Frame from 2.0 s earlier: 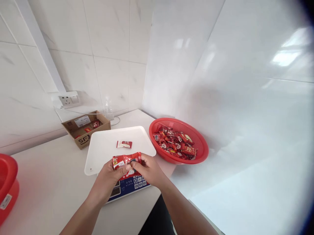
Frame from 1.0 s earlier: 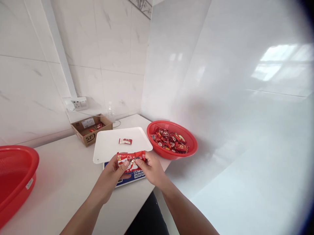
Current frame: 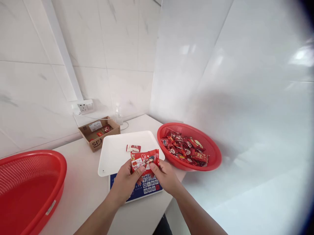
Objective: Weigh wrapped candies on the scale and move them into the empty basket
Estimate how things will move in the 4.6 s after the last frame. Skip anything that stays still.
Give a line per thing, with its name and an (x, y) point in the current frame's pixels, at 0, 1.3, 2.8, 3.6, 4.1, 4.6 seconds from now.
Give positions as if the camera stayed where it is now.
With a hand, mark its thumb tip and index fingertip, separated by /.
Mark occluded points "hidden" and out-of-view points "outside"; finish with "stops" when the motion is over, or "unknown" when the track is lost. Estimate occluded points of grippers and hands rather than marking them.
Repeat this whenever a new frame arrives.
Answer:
left hand: (145, 163)/(143, 165) (146, 154)/(147, 152) (148, 161)/(148, 156) (147, 161)/(147, 157) (144, 160)/(146, 158) (144, 161)/(143, 165)
right hand: (150, 162)/(149, 170) (153, 159)/(150, 160) (150, 160)/(148, 162) (149, 160)/(146, 164) (146, 164)/(140, 163) (150, 161)/(149, 165)

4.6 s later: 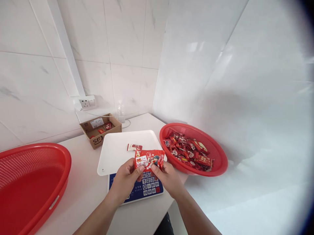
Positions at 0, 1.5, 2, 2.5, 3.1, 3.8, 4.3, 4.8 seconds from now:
large red snack packet: (149, 160) (141, 139) stops
left hand: (145, 164)/(144, 168) (158, 228)/(154, 232) unknown
right hand: (151, 164)/(150, 167) (182, 158)/(179, 149) (183, 154)/(179, 149) (184, 144)/(180, 139) (147, 147)/(144, 144) (151, 148)/(146, 140) (153, 149)/(149, 145) (151, 156)/(140, 154)

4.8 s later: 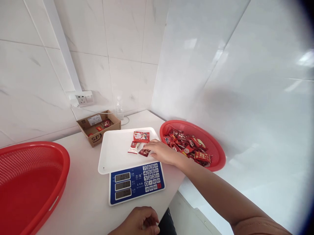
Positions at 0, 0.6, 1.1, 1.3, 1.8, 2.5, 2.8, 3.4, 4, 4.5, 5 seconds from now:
large red snack packet: (141, 136) (141, 136) (141, 136) (141, 136) (141, 136) (135, 136) (133, 135) (131, 136) stops
red and white wrapped candy: (134, 148) (134, 148) (134, 148) (134, 148) (134, 148) (128, 149) stops
red candy with white circle: hidden hidden hidden hidden hidden hidden hidden hidden hidden (184, 136) (143, 140)
small red and yellow candy: hidden hidden hidden hidden hidden hidden hidden hidden hidden (189, 140) (148, 144)
right hand: (152, 153)/(141, 151) (148, 143)/(146, 146) (150, 147)/(143, 143) (147, 148)/(144, 143) (143, 158)/(140, 157) (124, 153)/(124, 144) (121, 154)/(123, 143) (180, 149)/(179, 146) (186, 144)/(186, 146) (188, 136)/(186, 137) (147, 138)/(147, 140)

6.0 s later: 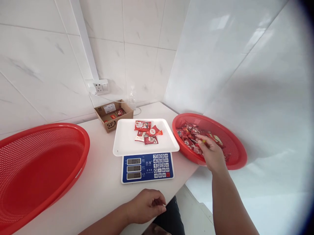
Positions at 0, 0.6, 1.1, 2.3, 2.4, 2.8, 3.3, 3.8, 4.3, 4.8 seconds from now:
red and white wrapped candy: (140, 136) (140, 136) (141, 137) (45, 188) stops
dark red wrapped candy: (151, 140) (151, 140) (151, 140) (151, 140) (151, 140) (152, 140) (153, 142) (126, 146) (91, 151) (91, 151)
left hand: (166, 210)/(168, 209) (159, 178)/(160, 179) (144, 141)/(147, 140) unknown
right hand: (198, 139)/(197, 135) (182, 146)/(184, 143) (187, 142)/(183, 144) stops

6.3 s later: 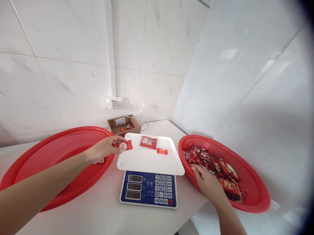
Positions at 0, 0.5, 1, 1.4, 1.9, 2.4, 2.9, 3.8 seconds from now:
small orange-red candy: (162, 151) (162, 151) (162, 151) (165, 154) (140, 157) (90, 167) hidden hidden
red candy with white circle: (123, 160) (93, 172) stops

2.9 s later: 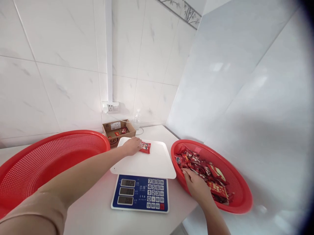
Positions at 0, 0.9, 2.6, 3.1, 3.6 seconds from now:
large red snack packet: (144, 147) (138, 151) (57, 176) stops
small red and yellow candy: hidden hidden (192, 170) (151, 155) (146, 154)
left hand: (143, 148)/(143, 143) (141, 149)/(140, 146) (117, 215)/(122, 215) unknown
right hand: (185, 172)/(180, 170) (185, 172)/(181, 170) (189, 168)/(192, 157) (149, 158)/(149, 146) (143, 158)/(144, 145)

